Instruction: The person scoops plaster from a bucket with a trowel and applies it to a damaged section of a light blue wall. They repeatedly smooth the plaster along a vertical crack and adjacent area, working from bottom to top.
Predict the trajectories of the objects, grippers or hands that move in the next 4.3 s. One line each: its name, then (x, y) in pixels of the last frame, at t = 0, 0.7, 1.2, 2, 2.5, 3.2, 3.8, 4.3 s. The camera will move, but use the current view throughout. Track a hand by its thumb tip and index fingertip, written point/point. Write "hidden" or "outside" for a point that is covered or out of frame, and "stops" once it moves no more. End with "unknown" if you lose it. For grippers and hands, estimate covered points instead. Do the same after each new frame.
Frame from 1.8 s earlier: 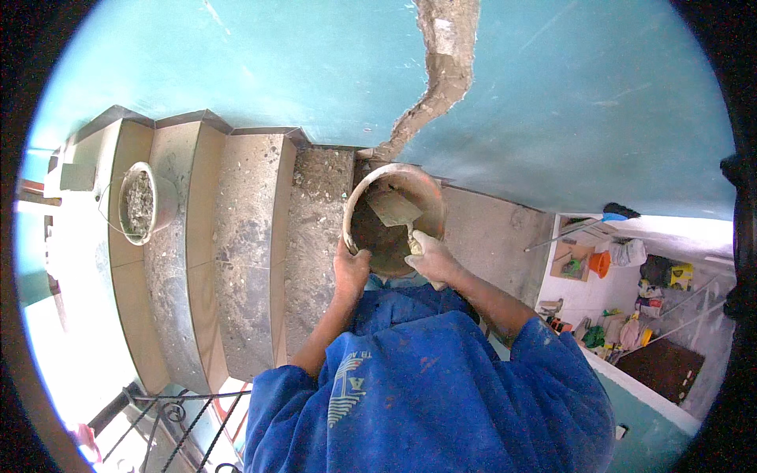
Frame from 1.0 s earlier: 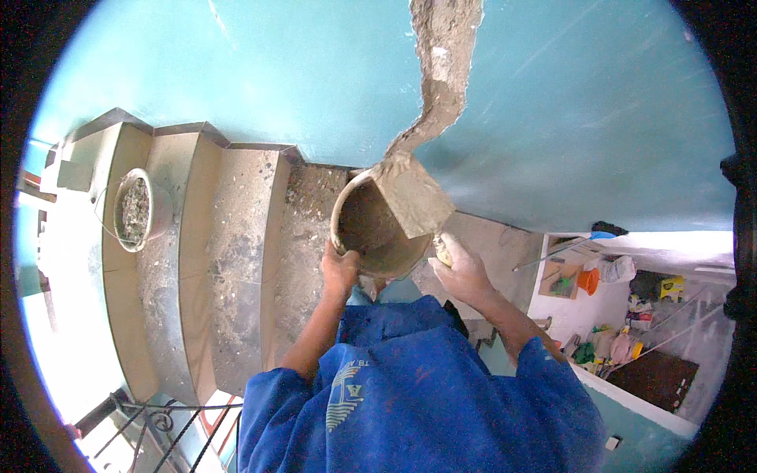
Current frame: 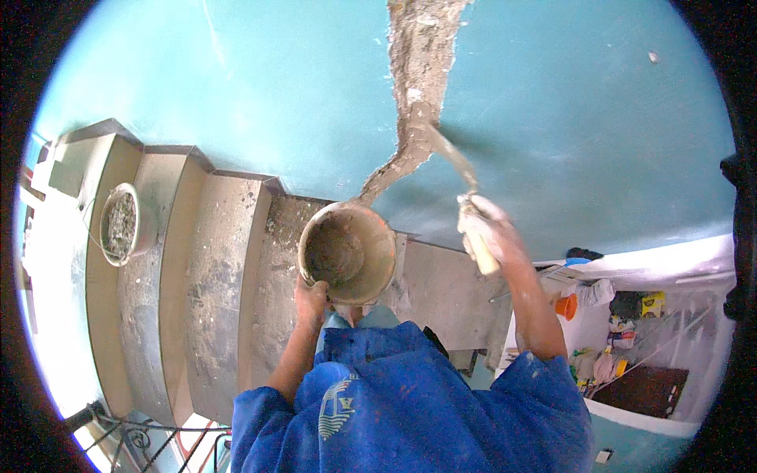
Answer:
plaster-coated plastic bucket: (348, 253) (363, 257) (362, 245) (347, 230) (290, 216) (263, 235) (244, 221) (255, 226)
metal trowel with wooden handle: (466, 183) (387, 267) (365, 249) (340, 245) (301, 229) (379, 157) (354, 155) (328, 169)
left hand: (324, 285)/(318, 270) (332, 289)/(325, 272) (330, 276)/(321, 253) (320, 265)/(300, 238) (253, 246)/(254, 226) (215, 254)/(221, 236) (197, 239)/(207, 219) (206, 238)/(213, 221)
right hand: (464, 214)/(460, 206) (394, 302)/(396, 276) (372, 285)/(373, 256) (359, 273)/(350, 245) (306, 286)/(317, 248) (362, 197)/(386, 168) (327, 191)/(350, 166) (312, 213)/(330, 183)

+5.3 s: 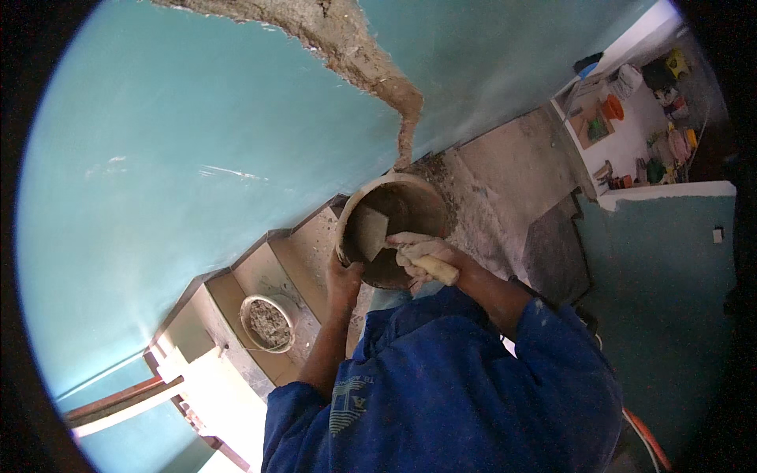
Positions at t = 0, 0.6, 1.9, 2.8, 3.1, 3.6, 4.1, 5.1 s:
plaster-coated plastic bucket: (393, 229) (382, 223) (376, 224) (379, 214) (378, 219) (375, 211) (368, 227) (376, 226)
metal trowel with wooden handle: (392, 244) (419, 198) (439, 205) (389, 238) (393, 238) (409, 154) (366, 150) (428, 237)
left hand: (359, 264)/(352, 243) (358, 256)/(353, 238) (353, 261)/(344, 240) (355, 256)/(342, 232) (355, 262)/(344, 239) (351, 251)/(345, 229) (345, 263)/(339, 244) (354, 264)/(346, 246)
right hand: (409, 252)/(389, 240) (450, 226)/(442, 195) (463, 236)/(470, 217) (402, 237)/(405, 237) (410, 237)/(402, 253) (422, 177)/(414, 170) (370, 163)/(372, 148) (432, 261)/(438, 255)

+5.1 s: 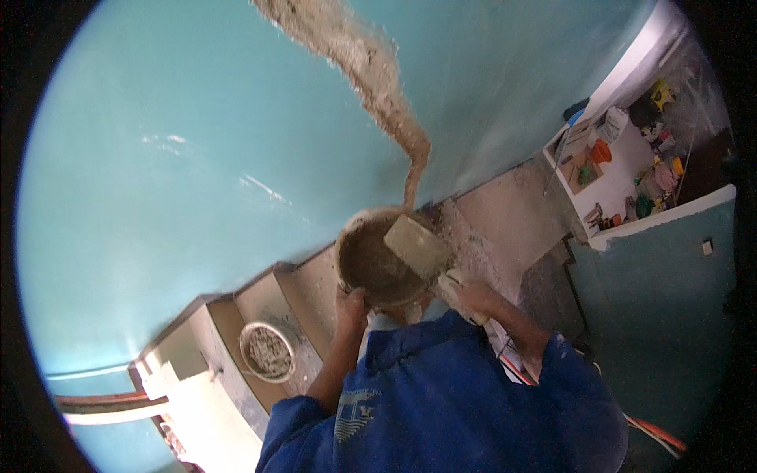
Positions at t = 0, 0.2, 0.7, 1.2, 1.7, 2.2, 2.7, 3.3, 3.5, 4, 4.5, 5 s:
plaster-coated plastic bucket: (387, 257) (389, 255) (396, 257) (406, 250) (402, 246) (388, 263) (390, 264) (388, 267) (388, 270) (391, 267) (384, 250) (379, 248)
metal trowel with wooden handle: (435, 265) (441, 268) (423, 259) (414, 242) (450, 227) (450, 126) (448, 126) (459, 118) (452, 135) (454, 116) (448, 263) (450, 247)
left hand: (364, 291)/(357, 274) (368, 292)/(360, 274) (374, 294)/(364, 276) (378, 289)/(369, 269) (382, 280)/(374, 265) (370, 298)/(361, 283) (374, 302)/(365, 288) (372, 303)/(362, 287) (371, 304)/(361, 289) (372, 300)/(363, 285) (367, 289)/(359, 272) (360, 285)/(351, 270)
right hand: (440, 285)/(444, 283) (440, 302)/(444, 299) (426, 290)/(431, 271) (431, 279)/(431, 252) (480, 251)/(478, 228) (466, 142)/(471, 140) (462, 146)/(471, 140) (477, 144)/(480, 135) (465, 155)/(470, 147) (468, 135)/(476, 132) (472, 271)/(466, 268) (486, 260)/(485, 242)

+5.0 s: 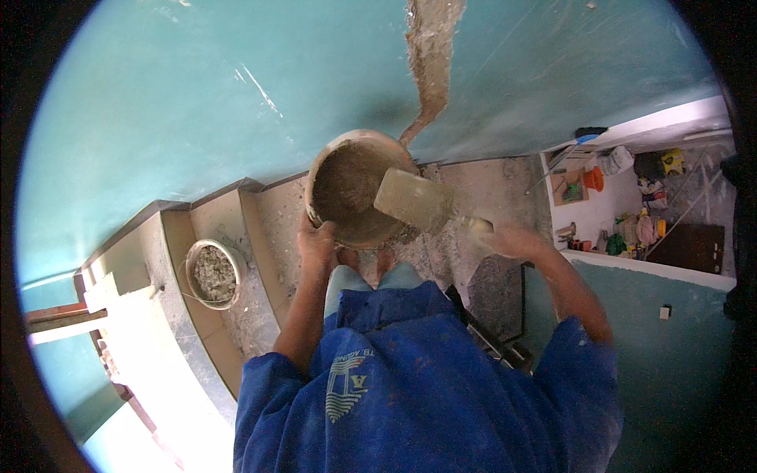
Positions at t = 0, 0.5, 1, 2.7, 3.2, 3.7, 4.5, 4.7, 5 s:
plaster-coated plastic bucket: (362, 189) (371, 197) (377, 198) (354, 217) (355, 220) (360, 210) (375, 205) (377, 200) (389, 202)
metal trowel with wooden handle: (440, 212) (415, 185) (386, 227) (410, 117) (392, 102) (409, 176) (392, 189) (391, 189) (398, 188)
left hand: (331, 224)/(325, 205) (340, 230)/(330, 205) (345, 235)/(336, 211) (325, 252)/(318, 232) (327, 254)/(318, 235) (329, 244)/(325, 225) (339, 240)/(334, 219) (338, 235)/(334, 214) (350, 233)/(346, 211)
right hand: (473, 237)/(477, 219) (440, 194)/(443, 190) (403, 225)/(410, 220) (415, 147)/(418, 134) (386, 117)/(382, 125) (412, 208)/(420, 205) (402, 226)/(403, 208) (408, 230)/(409, 205) (414, 226)/(412, 201)

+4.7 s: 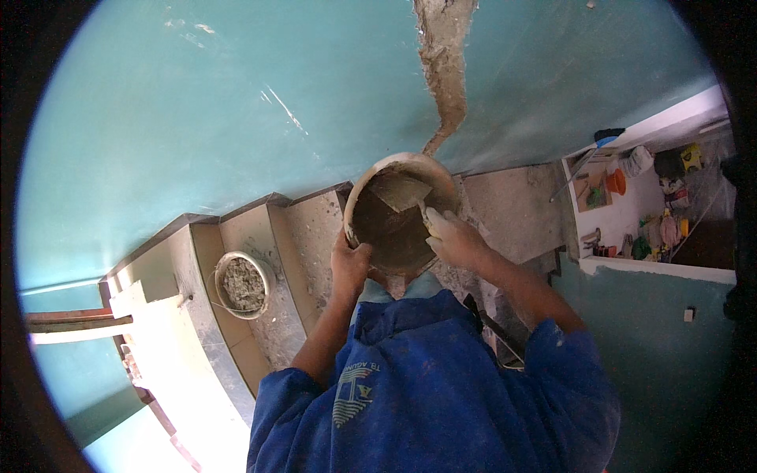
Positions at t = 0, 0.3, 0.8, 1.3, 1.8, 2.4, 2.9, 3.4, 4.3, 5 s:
plaster-coated plastic bucket: (402, 213) (413, 214) (405, 208) (400, 222) (399, 227) (394, 228) (396, 225) (390, 228) (412, 199) (411, 195)
metal trowel with wooden handle: (415, 201) (422, 200) (466, 180) (505, 84) (505, 79) (498, 91) (514, 98) (493, 119) (441, 208) (428, 194)
left hand: (365, 247)/(361, 227) (377, 245)/(372, 223) (374, 238)/(370, 219) (373, 250)/(365, 234) (371, 256)/(365, 240) (368, 258)/(361, 240) (369, 255)/(364, 236) (363, 257)/(357, 239) (383, 232)/(376, 212) (381, 230)/(373, 207)
right hand: (432, 241)/(433, 217) (439, 237)/(435, 213) (487, 220)/(490, 193) (518, 117)/(523, 108) (513, 119)/(518, 113) (503, 125)/(510, 122) (515, 125)/(520, 120) (498, 145)/(505, 138) (458, 240)/(459, 225) (448, 229)/(450, 204)

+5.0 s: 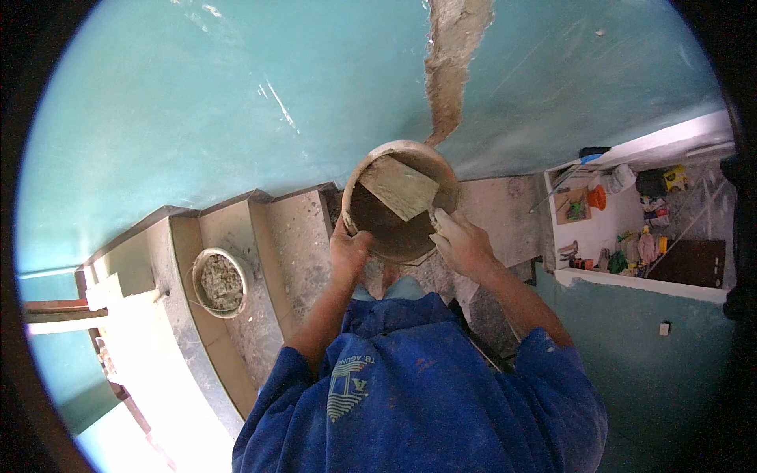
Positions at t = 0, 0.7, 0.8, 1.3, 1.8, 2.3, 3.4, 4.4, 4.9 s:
plaster-coated plastic bucket: (400, 202) (403, 205) (403, 211) (381, 197) (375, 182) (383, 186) (384, 207) (357, 223) (354, 221)
metal trowel with wooden handle: (418, 202) (455, 196) (451, 196) (428, 223) (447, 243) (412, 231) (516, 94) (441, 135) (420, 125)
left hand: (367, 236)/(360, 212) (367, 236)/(352, 206) (370, 239)/(354, 207) (354, 235)/(346, 213) (346, 221)/(337, 203) (355, 213)/(339, 194) (355, 233)/(350, 224) (330, 246)/(321, 237) (327, 246)/(319, 236)
right hand: (435, 239)/(439, 214) (460, 203)/(468, 211) (455, 204)/(466, 208) (439, 252)/(439, 235) (472, 277)/(466, 252) (440, 264)/(434, 242) (526, 118)/(530, 110) (455, 140)/(435, 151) (434, 129)/(411, 139)

